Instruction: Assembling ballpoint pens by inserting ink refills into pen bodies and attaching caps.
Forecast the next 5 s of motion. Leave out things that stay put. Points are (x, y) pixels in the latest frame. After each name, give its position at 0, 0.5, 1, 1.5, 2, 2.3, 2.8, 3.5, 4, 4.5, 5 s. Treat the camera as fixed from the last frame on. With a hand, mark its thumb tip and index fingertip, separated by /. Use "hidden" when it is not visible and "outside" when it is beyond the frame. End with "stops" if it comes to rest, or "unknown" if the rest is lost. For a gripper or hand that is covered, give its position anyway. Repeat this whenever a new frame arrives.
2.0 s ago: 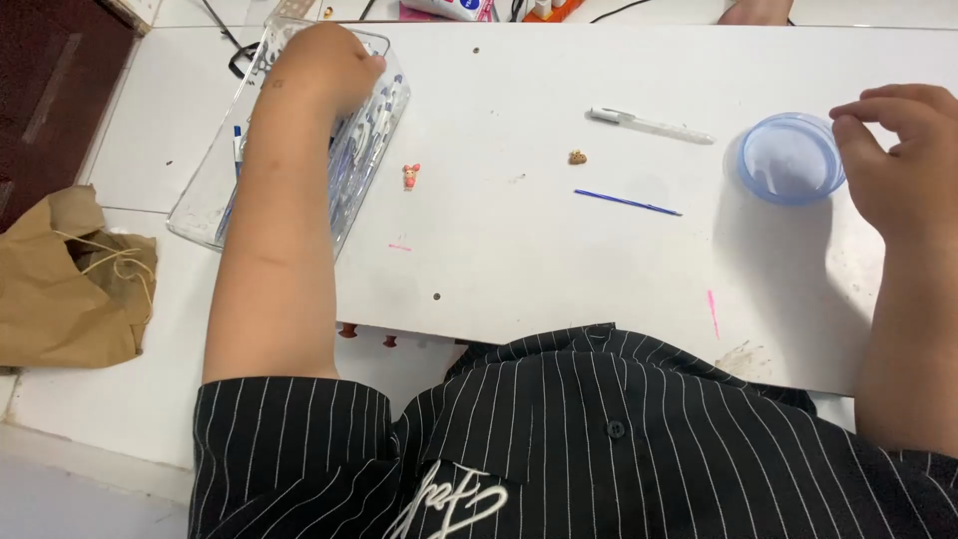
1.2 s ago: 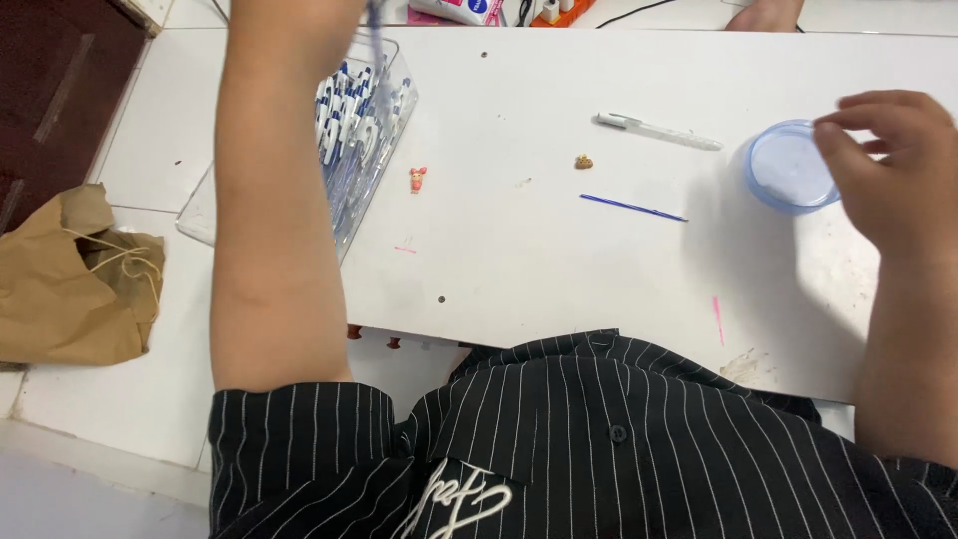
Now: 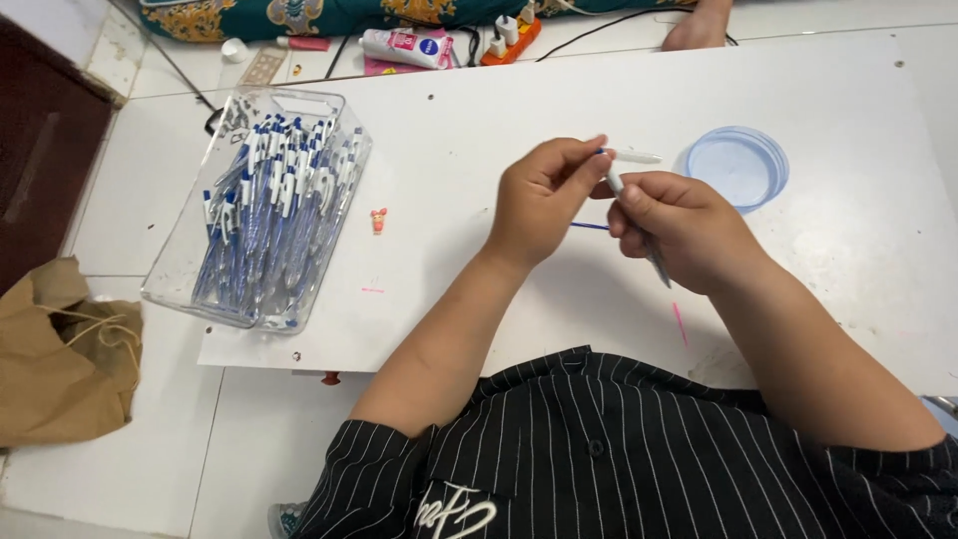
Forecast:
blue and white ballpoint pen: (633, 217) (728, 189) (816, 174) (803, 175) (813, 147) (741, 190) (739, 189) (744, 169) (725, 197) (763, 201) (782, 157)
clear pen body with white clip: hidden hidden hidden hidden (542, 173) (599, 190) (614, 192) (607, 203) (603, 205) (604, 201) (630, 227)
left hand: (605, 165)/(606, 145) (378, 67)/(349, 23) (259, 147)/(249, 158) (247, 107)/(241, 107) (538, 101)/(581, 91) (595, 148)/(626, 118) (615, 156)/(643, 120) (616, 158)/(650, 136) (615, 166)/(643, 134) (613, 162)/(640, 129) (651, 186)/(691, 170)
right hand: (629, 191)/(605, 198) (696, 168)/(674, 175) (867, 114)/(769, 164) (851, 120)/(768, 164) (741, 131)/(765, 125) (660, 182)/(666, 159) (651, 177)/(662, 162) (660, 167)/(662, 163) (640, 190)/(646, 179) (667, 170)/(660, 158) (709, 123)/(694, 135)

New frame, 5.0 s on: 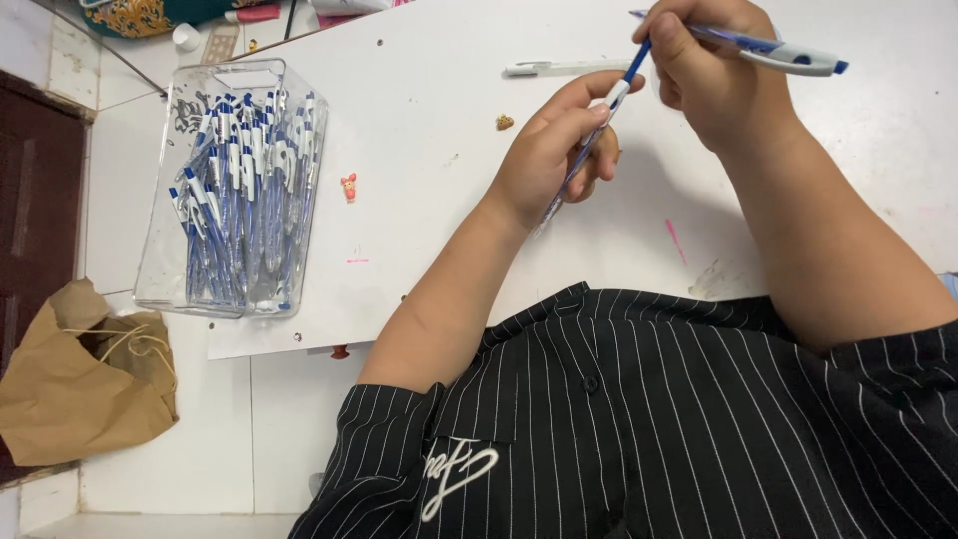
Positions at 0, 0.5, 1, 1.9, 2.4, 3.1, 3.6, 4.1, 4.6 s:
blue and white ballpoint pen: (741, 42) (715, 70) (717, 95) (630, 125) (616, 103) (642, 76) (642, 121) (767, 24) outside
clear pen body with white clip: (584, 153) (563, 138) (557, 137) (561, 142) (545, 142) (548, 136) (579, 83) (645, 52) (732, 12)
blue pen push cap: (638, 60) (590, 27) (582, 21) hidden hidden hidden hidden (660, 117) (660, 117)
left hand: (598, 102)/(640, 76) (560, 81)/(598, 48) (558, 83)/(588, 38) (576, 103)/(597, 75) (553, 95)/(560, 66) (548, 79)/(563, 48) (525, 69)/(545, 65) (590, 90)/(607, 102) (579, 95)/(582, 100)
right hand: (655, 18)/(642, 35) (613, 83)/(601, 70) (634, 60)/(613, 38) (641, 111)/(640, 77) (640, 71)/(613, 58) (605, 62)/(618, 45) (588, 92)/(583, 75) outside outside

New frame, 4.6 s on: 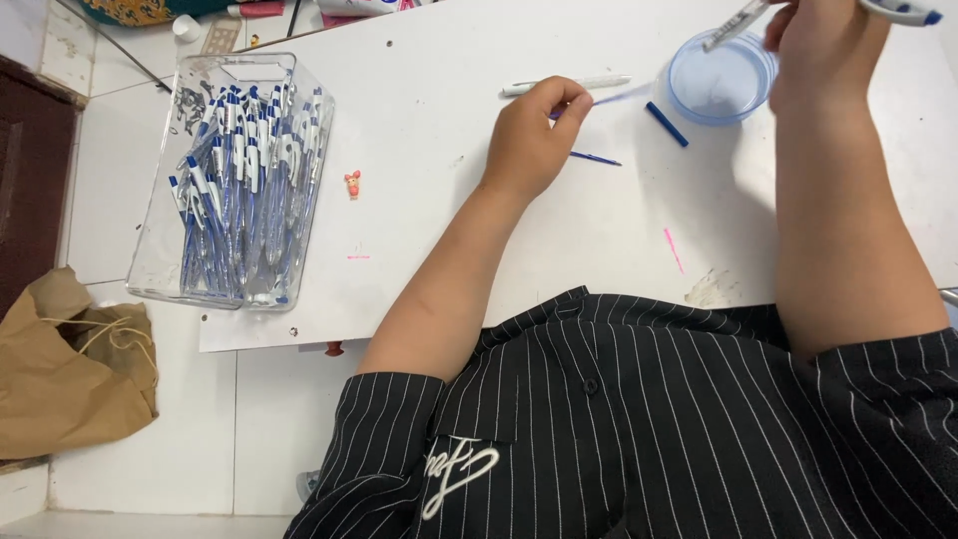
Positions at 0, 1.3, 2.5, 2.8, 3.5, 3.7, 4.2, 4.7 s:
blue and white ballpoint pen: (891, 9) (585, 101) (741, 100) (706, 103) (702, 112) (697, 110) (720, 86) (688, 119)
clear pen body with white clip: (737, 24) (546, 97) (537, 105) stops
clear pen body with white clip: hidden hidden (500, 66) (568, 131) (562, 150) (580, 171) (577, 178) (561, 156)
blue ink refill: (602, 102) (568, 142) (591, 141) stops
blue ink refill: (591, 157) (568, 145) (592, 145) stops
left hand: (584, 101)/(587, 106) (561, 149)/(557, 133) (498, 92)/(506, 62) (556, 102)/(594, 68) (557, 115)/(585, 79) (582, 124)/(613, 94) (581, 122)/(619, 99) (551, 100)/(591, 68)
right hand: outside (577, 83)/(564, 63) (632, 82)/(609, 63) (609, 110)/(595, 90) (612, 99)/(599, 77) (612, 89)/(595, 71) (631, 80)/(625, 87) (600, 134)/(587, 111)

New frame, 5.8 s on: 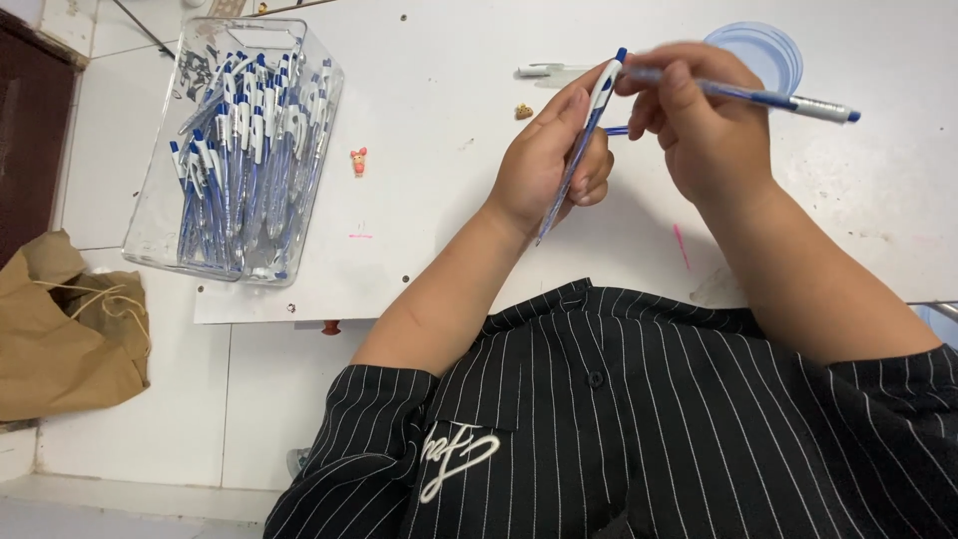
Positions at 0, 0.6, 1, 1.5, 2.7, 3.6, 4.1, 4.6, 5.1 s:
blue and white ballpoint pen: (744, 94) (748, 97) (757, 105) (711, 130) (687, 156) (671, 170) (726, 108) (773, 96) (740, 110)
clear pen body with white clip: (581, 147) (593, 161) (578, 141) (580, 140) (569, 139) (576, 131) (597, 156) (601, 167) (583, 155)
blue pen push cap: hidden hidden hidden hidden hidden hidden (640, 71) (664, 66) (626, 43)
left hand: (577, 90)/(624, 63) (602, 106)/(650, 83) (578, 83)/(622, 49) (580, 91)/(603, 43) (565, 86)/(603, 47) (570, 96)/(585, 45) (603, 114)/(637, 72) (610, 122)/(651, 87) (588, 98)/(628, 63)
right hand: (673, 75)/(645, 67) (664, 73)/(656, 71) (677, 89)/(645, 76) (624, 120)/(612, 104) (606, 134)/(596, 113) (594, 131)/(591, 109) (653, 66)/(631, 63) (690, 40)/(675, 46) (664, 79)/(620, 89)

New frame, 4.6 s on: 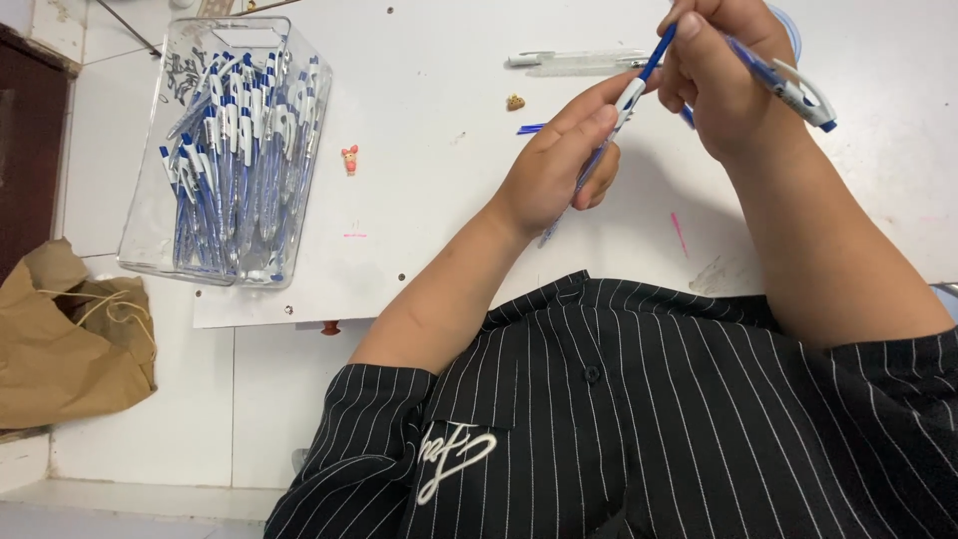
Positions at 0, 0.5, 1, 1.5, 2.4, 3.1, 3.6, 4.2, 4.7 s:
blue and white ballpoint pen: (771, 78) (736, 94) (756, 84) (800, 25) (658, 133) (705, 93) (724, 66) (719, 77) (667, 101)
clear pen body with white clip: (596, 157) (577, 146) (590, 143) (601, 130) (564, 136) (609, 90) (570, 60) (505, 31) (571, 90)
blue pen push cap: (657, 51) (617, 28) (630, 27) (720, 57) hidden hidden hidden hidden hidden
blue ink refill: hidden hidden hidden hidden hidden hidden hidden (614, 49) (588, 101)
left hand: (603, 110)/(644, 73) (579, 87)/(621, 49) (597, 95)/(617, 45) (621, 140)/(623, 112) (485, 62)/(483, 42) (576, 119)/(596, 103) (551, 70)/(558, 40) (460, 28)/(480, 35) (545, 84)/(533, 65)
right hand: (684, 22)/(668, 30) (657, 64)/(613, 77) (698, 18)/(670, 5) (718, 0)/(719, 1) (635, 122)/(626, 92) (645, 66)/(637, 41) (641, 56)/(626, 56) (642, 59)/(650, 56) (636, 87)/(639, 74)

